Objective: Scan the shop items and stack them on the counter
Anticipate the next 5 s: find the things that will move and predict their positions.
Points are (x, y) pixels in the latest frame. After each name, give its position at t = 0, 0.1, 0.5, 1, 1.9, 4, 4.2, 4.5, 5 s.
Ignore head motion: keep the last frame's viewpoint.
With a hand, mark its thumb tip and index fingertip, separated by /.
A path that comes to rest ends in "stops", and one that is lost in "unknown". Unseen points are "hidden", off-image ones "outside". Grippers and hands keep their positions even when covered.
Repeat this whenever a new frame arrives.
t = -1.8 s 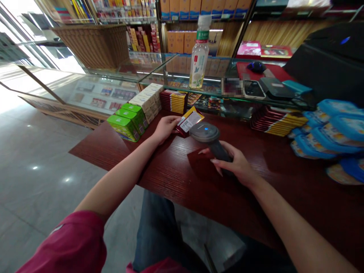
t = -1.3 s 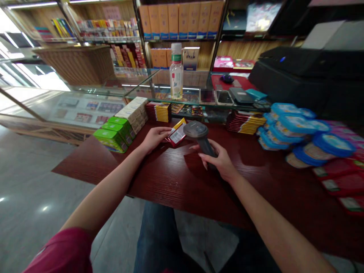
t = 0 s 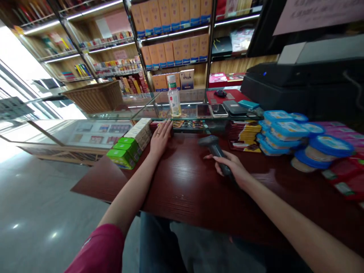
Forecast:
dark gray barcode scanner: (216, 151) (205, 148) (197, 152) (198, 156) (287, 172) hidden hidden (241, 154) (303, 175)
maroon and yellow snack packet: (161, 123) (161, 123) (167, 125) (183, 140) (242, 145) (245, 146) (245, 146) hidden hidden
maroon and yellow snack packet: hidden hidden hidden (161, 123) (161, 123) (177, 136) (177, 135) (202, 138) (246, 143)
left hand: (167, 135)/(172, 123) (159, 132)/(163, 120) (161, 131)/(166, 126) (180, 139)/(179, 138) (233, 148)/(237, 144) (173, 138)/(173, 136) (172, 138)/(172, 135) (196, 144)/(199, 139) (244, 148)/(250, 144)
right hand: (212, 155)/(209, 156) (203, 154)/(201, 154) (197, 165)/(196, 155) (199, 171)/(198, 157) (282, 186)/(283, 174) unknown

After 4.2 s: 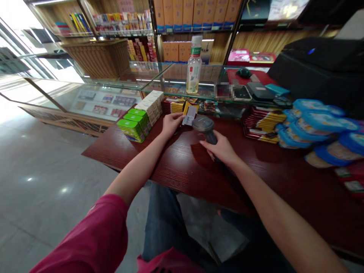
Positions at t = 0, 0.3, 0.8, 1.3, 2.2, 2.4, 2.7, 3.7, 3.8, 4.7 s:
dark gray barcode scanner: hidden (262, 141) (324, 169) (240, 134) (205, 133) (203, 133) (206, 132) (302, 164) (299, 162) (207, 131)
maroon and yellow snack packet: (189, 114) (218, 121) (262, 132) (262, 131) (262, 131) (262, 131) (262, 131) hidden hidden hidden
maroon and yellow snack packet: (175, 100) (175, 100) (175, 100) (175, 100) (193, 113) (192, 113) (192, 114) (265, 130) (262, 130) (262, 130)
maroon and yellow snack packet: hidden hidden hidden hidden (173, 101) (173, 101) (173, 101) (173, 101) (173, 101) (183, 102)
left hand: (185, 116)/(184, 114) (211, 125)/(214, 121) (259, 136)/(266, 134) (183, 115)/(190, 102) (186, 114)/(187, 111) (186, 115)/(187, 112) (186, 114)/(187, 112) (252, 137)/(268, 133) (243, 133)/(257, 126) (176, 106)/(178, 101)

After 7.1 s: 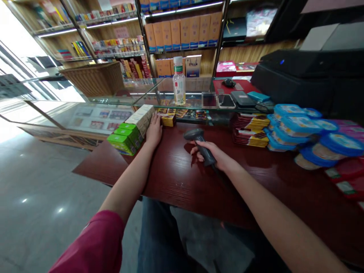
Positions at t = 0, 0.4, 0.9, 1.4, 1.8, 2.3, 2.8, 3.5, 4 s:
dark gray barcode scanner: (200, 143) (197, 139) (190, 142) (198, 140) (266, 155) (272, 162) (193, 140) (185, 144) (191, 141)
maroon and yellow snack packet: (167, 114) (167, 117) (184, 125) (183, 125) (245, 128) (253, 132) stops
maroon and yellow snack packet: hidden hidden (166, 116) (166, 116) (166, 116) (166, 116) (166, 116) (181, 123) (181, 123)
left hand: (161, 126)/(161, 115) (163, 121)/(167, 117) (178, 126)/(180, 123) (177, 126)/(178, 123) (230, 130)/(235, 126) (236, 139)/(247, 128) (161, 126)/(163, 114) (174, 125)/(175, 122) (175, 125)/(175, 122)
right hand: (198, 142)/(193, 144) (193, 148)/(190, 142) (185, 154)/(190, 151) (191, 151)/(195, 149) (254, 162)/(254, 156) (264, 165)/(261, 163) (190, 150)/(191, 143) (185, 156)/(185, 145) (190, 152)/(191, 142)

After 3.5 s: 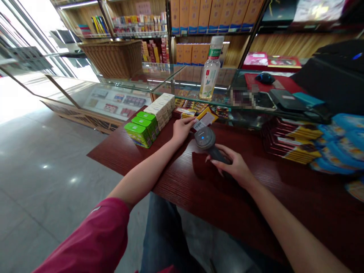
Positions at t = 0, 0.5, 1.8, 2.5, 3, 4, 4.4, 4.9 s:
dark gray barcode scanner: (210, 146) (219, 143) (252, 157) (210, 144) (212, 143) (319, 175) (354, 198) (259, 150)
maroon and yellow snack packet: (204, 119) (203, 119) (291, 141) (291, 141) (291, 141) hidden hidden hidden
maroon and yellow snack packet: (185, 111) (185, 111) (185, 111) (192, 115) (199, 116) (288, 127) (306, 141) (297, 141)
left hand: (196, 121)/(197, 117) (197, 121)/(197, 118) (200, 124)/(209, 108) (185, 119)/(192, 115) (191, 118)/(193, 115) (264, 131)/(277, 125) (292, 147)/(307, 145) (190, 123)/(197, 108)
right hand: (210, 160)/(209, 146) (217, 157)/(217, 145) (250, 167)/(244, 159) (212, 159)/(209, 145) (214, 158)/(212, 144) (318, 192)/(305, 177) (355, 222)/(334, 196) (259, 160)/(250, 152)

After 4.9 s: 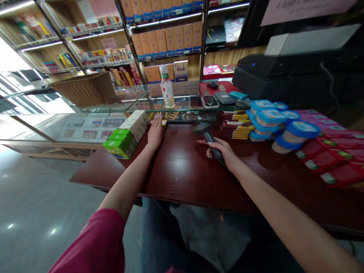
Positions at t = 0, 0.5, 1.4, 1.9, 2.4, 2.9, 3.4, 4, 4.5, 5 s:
dark gray barcode scanner: (208, 136) (178, 140) (184, 137) (251, 154) (245, 151) (184, 134) (175, 136) (173, 137) (231, 150) (253, 152)
maroon and yellow snack packet: (162, 122) (166, 122) (171, 125) (232, 124) (235, 122) (235, 122) (235, 122) (235, 122) (235, 122) hidden
maroon and yellow snack packet: hidden hidden (158, 124) (158, 124) (158, 124) (161, 124) (165, 122) (166, 122) (215, 116) (236, 121)
left hand: (162, 130)/(165, 117) (161, 125)/(162, 121) (166, 126)/(167, 123) (226, 128)/(232, 123) (220, 129)/(231, 117) (155, 130)/(158, 123) (159, 123)/(161, 121) (161, 124)/(162, 122) (208, 120)/(211, 116) (235, 126)/(244, 122)
right hand: (208, 143)/(205, 140) (179, 151)/(178, 140) (186, 150)/(186, 138) (252, 167)/(248, 153) (245, 161)/(240, 149) (185, 141)/(182, 138) (175, 148)/(174, 140) (174, 151)/(174, 138) (234, 163)/(228, 150) (256, 166)/(248, 153)

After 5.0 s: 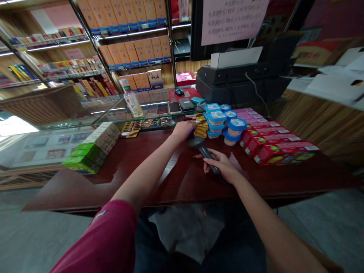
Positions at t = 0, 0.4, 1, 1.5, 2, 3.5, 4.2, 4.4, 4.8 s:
dark gray barcode scanner: (202, 149) (172, 142) (143, 141) (138, 145) (137, 146) (218, 150) (204, 147) (183, 153) (159, 170)
maroon and yellow snack packet: (130, 134) (132, 135) (135, 137) (129, 131) (131, 133) (202, 124) (195, 123) stops
left hand: (193, 128)/(200, 124) (139, 138)/(142, 124) (136, 140)/(138, 137) (127, 132)/(131, 133) (129, 133)/(132, 133) (193, 129)/(200, 122) (177, 131)/(182, 117) (136, 142)/(136, 125) (92, 167)/(57, 161)
right hand: (203, 159)/(200, 150) (173, 151)/(170, 147) (143, 148)/(141, 146) (139, 158)/(139, 148) (138, 158)/(139, 147) (217, 163)/(217, 153) (200, 159)/(197, 151) (180, 167)/(177, 157) (158, 188)/(157, 175)

